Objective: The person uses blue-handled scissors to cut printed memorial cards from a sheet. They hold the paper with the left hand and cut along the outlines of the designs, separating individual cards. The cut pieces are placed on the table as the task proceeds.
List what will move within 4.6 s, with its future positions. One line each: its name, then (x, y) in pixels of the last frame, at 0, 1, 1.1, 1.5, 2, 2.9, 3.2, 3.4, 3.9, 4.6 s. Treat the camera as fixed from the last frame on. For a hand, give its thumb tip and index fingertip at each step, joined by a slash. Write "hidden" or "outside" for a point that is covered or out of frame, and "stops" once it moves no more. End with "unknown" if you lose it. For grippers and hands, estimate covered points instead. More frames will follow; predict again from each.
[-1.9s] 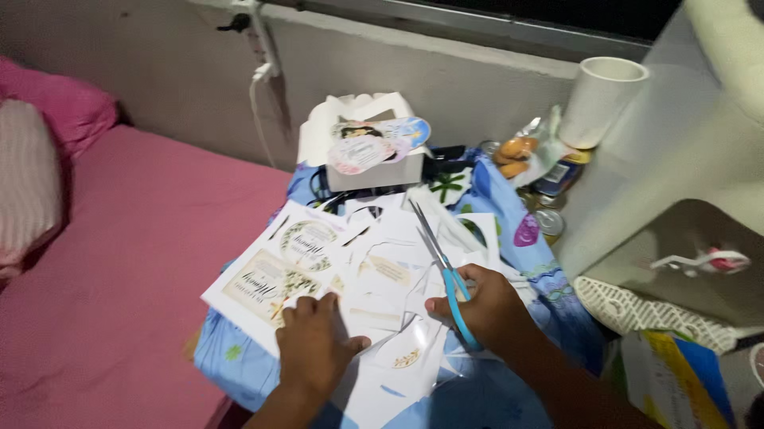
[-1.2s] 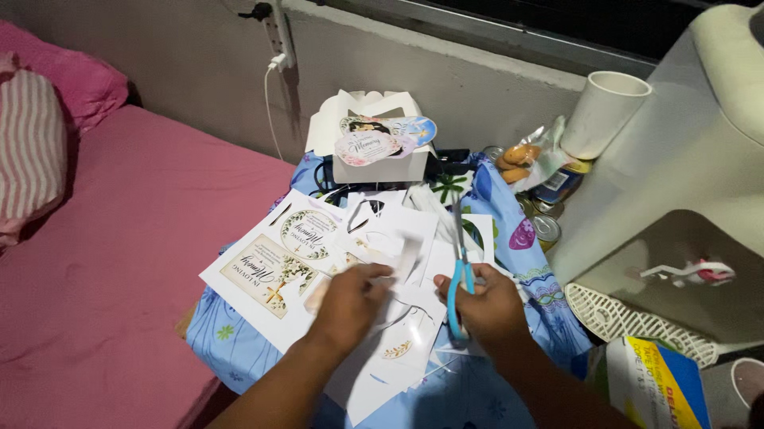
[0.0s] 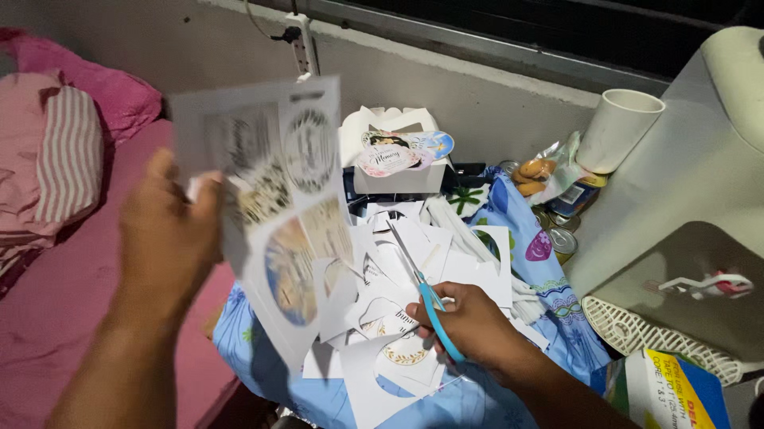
blue-handled scissors: (423, 286) (519, 184) (521, 188) (494, 188) (448, 224) (469, 208) (489, 199) (491, 206) (501, 222) (402, 285)
printed sheet with lily-and-cross memorial card: (272, 203) (326, 136) (327, 144) (303, 168) (340, 244) (367, 241) (371, 252) (371, 264) (345, 193) (310, 101)
printed sheet with arched blue memorial designs: hidden (359, 180) (361, 185) (343, 211) (339, 298) (352, 296) stops
left hand: (207, 183)/(197, 178) (292, 207)/(291, 194) (297, 215)/(295, 204) (285, 236)/(285, 227) (283, 297)/(289, 299) (307, 294)/(338, 349) (316, 285)/(330, 288) (335, 303)/(338, 299) (293, 251)/(303, 240) (291, 173)/(280, 159)
right hand: (409, 310)/(415, 311) (468, 199)/(486, 189) (465, 205)/(488, 195) (442, 217)/(475, 191) (421, 266)/(438, 233) (425, 241)/(447, 210) (445, 233)/(457, 211) (451, 240)/(465, 217) (493, 226)/(471, 237) (402, 298)/(386, 309)

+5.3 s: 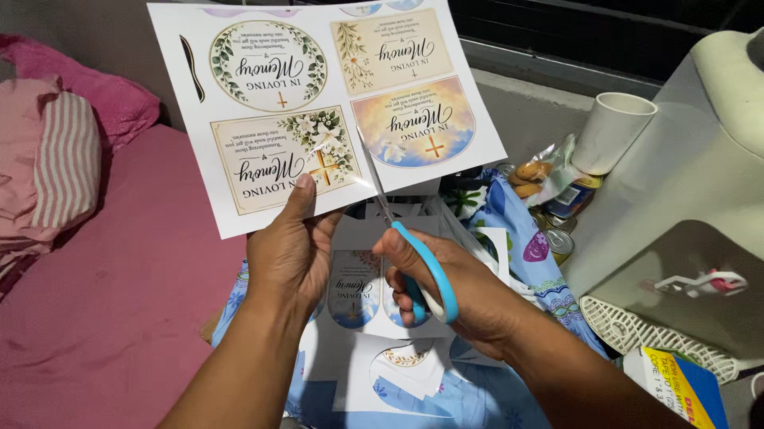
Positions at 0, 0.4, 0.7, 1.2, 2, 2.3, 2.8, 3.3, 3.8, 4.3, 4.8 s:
blue-handled scissors: (395, 226) (396, 229) (396, 236) (398, 225) (398, 228) (395, 241) (403, 233) (397, 257) (403, 256) (400, 257) (393, 259)
printed sheet with lily-and-cross memorial card: (328, 107) (329, 107) (331, 111) (336, 114) (350, 130) (351, 145) (373, 174) (364, 204) (356, 213) (354, 234) (346, 237)
left hand: (305, 181)/(293, 166) (305, 182)/(296, 170) (306, 184)/(297, 171) (314, 188)/(308, 173) (323, 204)/(318, 187) (322, 216)/(314, 199) (339, 239)/(338, 223) (341, 264)/(340, 250) (346, 275)/(345, 258) (346, 284)/(342, 272) (338, 292)/(334, 272)
right hand: (389, 229)/(375, 262) (381, 240)/(381, 271) (380, 247)/(376, 275) (392, 230)/(374, 261) (386, 240)/(379, 269) (402, 238)/(371, 256) (407, 219)/(378, 258) (389, 251)/(371, 286) (404, 242)/(373, 284) (401, 250)/(375, 288) (400, 243)/(377, 285)

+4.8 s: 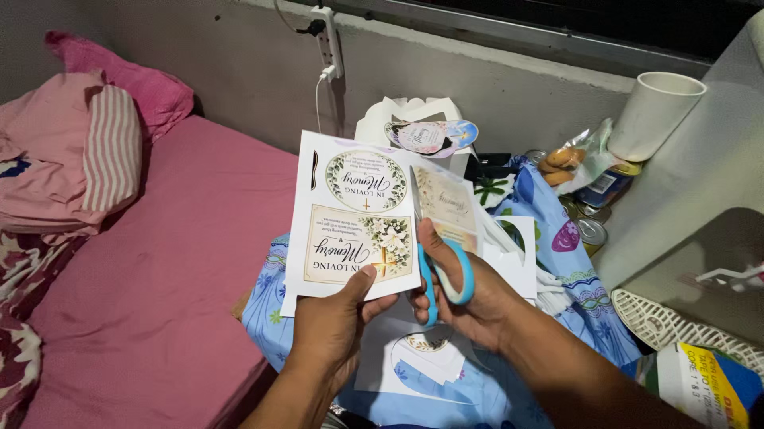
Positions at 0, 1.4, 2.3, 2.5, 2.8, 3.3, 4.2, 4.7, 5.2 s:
blue-handled scissors: (423, 236) (405, 250) (399, 240) (401, 240) (416, 236) (504, 174) (459, 227) (456, 164) (451, 161)
printed sheet with lily-and-cross memorial card: (376, 217) (338, 255) (339, 256) (336, 256) (296, 217) (384, 169) (351, 48) (391, 46) (386, 45)
left hand: (369, 269)/(364, 251) (353, 289)/(351, 275) (353, 288)/(351, 277) (350, 290)/(347, 279) (315, 269)/(315, 259) (343, 202)/(345, 195) (334, 111)/(326, 100) (364, 103)/(352, 87) (359, 103)/(346, 88)
right hand: (430, 220)/(407, 262) (410, 222)/(395, 263) (397, 229)/(381, 253) (387, 227)/(377, 261) (419, 224)/(406, 259) (453, 183)/(455, 188) (470, 226)/(433, 261) (471, 168)/(434, 209) (464, 166)/(427, 206)

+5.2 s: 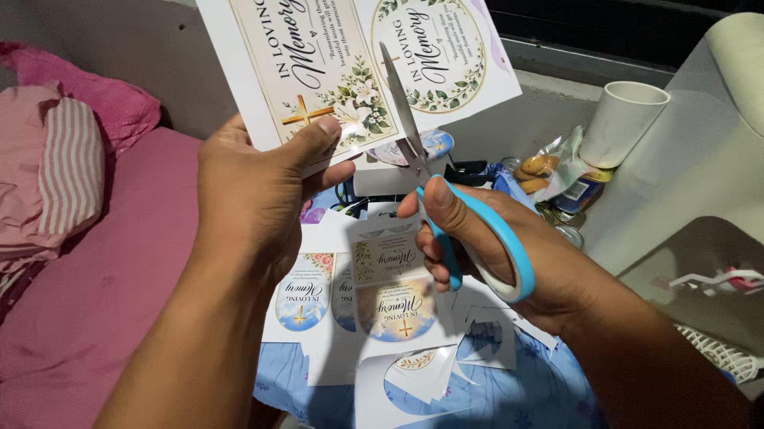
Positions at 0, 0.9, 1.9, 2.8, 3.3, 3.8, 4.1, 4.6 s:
blue-handled scissors: (425, 176) (427, 173) (437, 160) (436, 157) (442, 146) (441, 142) stops
left hand: (329, 118)/(316, 103) (329, 109)/(316, 91) (324, 82)/(310, 59) (322, 80)/(308, 59) (341, 96)/(329, 72) (342, 98)/(325, 74) (343, 97)/(326, 73) (327, 76)/(327, 61)
right hand: (437, 183)/(403, 222) (441, 178)/(400, 219) (426, 175)/(421, 219) (456, 161)/(410, 209) (458, 145)/(407, 194) (450, 150)/(412, 198) (444, 150)/(416, 200) (447, 156)/(419, 200)

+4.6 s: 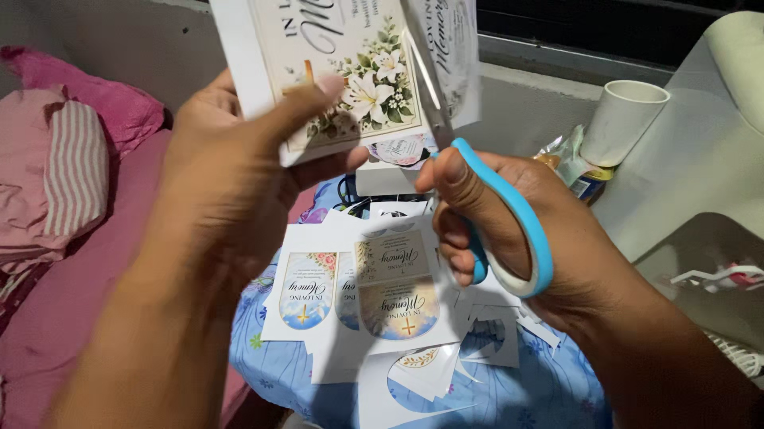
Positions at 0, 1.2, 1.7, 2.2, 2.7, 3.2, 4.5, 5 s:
blue-handled scissors: (448, 138) (417, 167) (410, 184) (405, 191) (404, 188) (404, 196) (411, 201) (409, 200)
printed sheet with lily-and-cross memorial card: (346, 66) (352, 95) (342, 110) (337, 122) (356, 145) (362, 161) (353, 174) (372, 188)
left hand: (327, 74)/(327, 59) (315, 115)/(315, 95) (306, 127)/(302, 103) (304, 139)/(299, 117) (318, 160)/(319, 145) (327, 175)/(331, 161) (334, 183)/(336, 170) (343, 203)/(349, 190)
right hand: (448, 154)/(420, 198) (430, 156)/(381, 211) (446, 152)/(366, 227) (457, 156)/(356, 220) (409, 174)/(373, 243) (404, 191)/(391, 259) (418, 199)/(398, 263) (410, 199)/(391, 260)

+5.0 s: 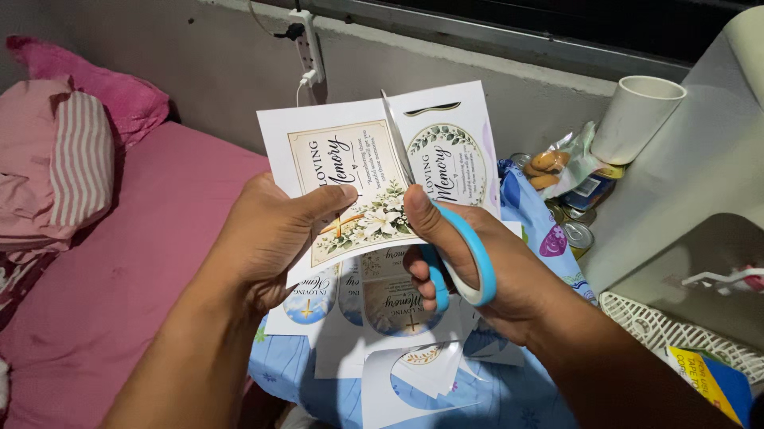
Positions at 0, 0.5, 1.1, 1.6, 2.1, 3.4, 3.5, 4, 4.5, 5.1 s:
blue-handled scissors: (413, 191) (413, 214) (432, 235) (498, 175) (491, 173) (523, 105) (516, 107) (425, 165) (426, 153) (431, 147)
printed sheet with lily-and-cross memorial card: (376, 179) (348, 211) (346, 247) (377, 195) (366, 149) (312, 88) (312, 83) (257, 49) (286, 54) (289, 51)
left hand: (346, 193)/(353, 180) (351, 212)/(361, 208) (345, 237)/(348, 229) (246, 160)/(316, 162) (366, 187)/(371, 195) (388, 138)/(395, 138) (389, 133)/(394, 133) (338, 58)/(346, 62) (361, 72)/(367, 75) (368, 64)/(371, 63)
right hand: (413, 190)/(394, 252) (400, 215)/(386, 256) (415, 235)/(411, 264) (442, 192)/(462, 177) (432, 186)/(436, 182) (449, 133)/(474, 112) (448, 139)/(469, 119) (439, 172)/(397, 217) (432, 159)/(392, 214) (439, 155)/(395, 211)

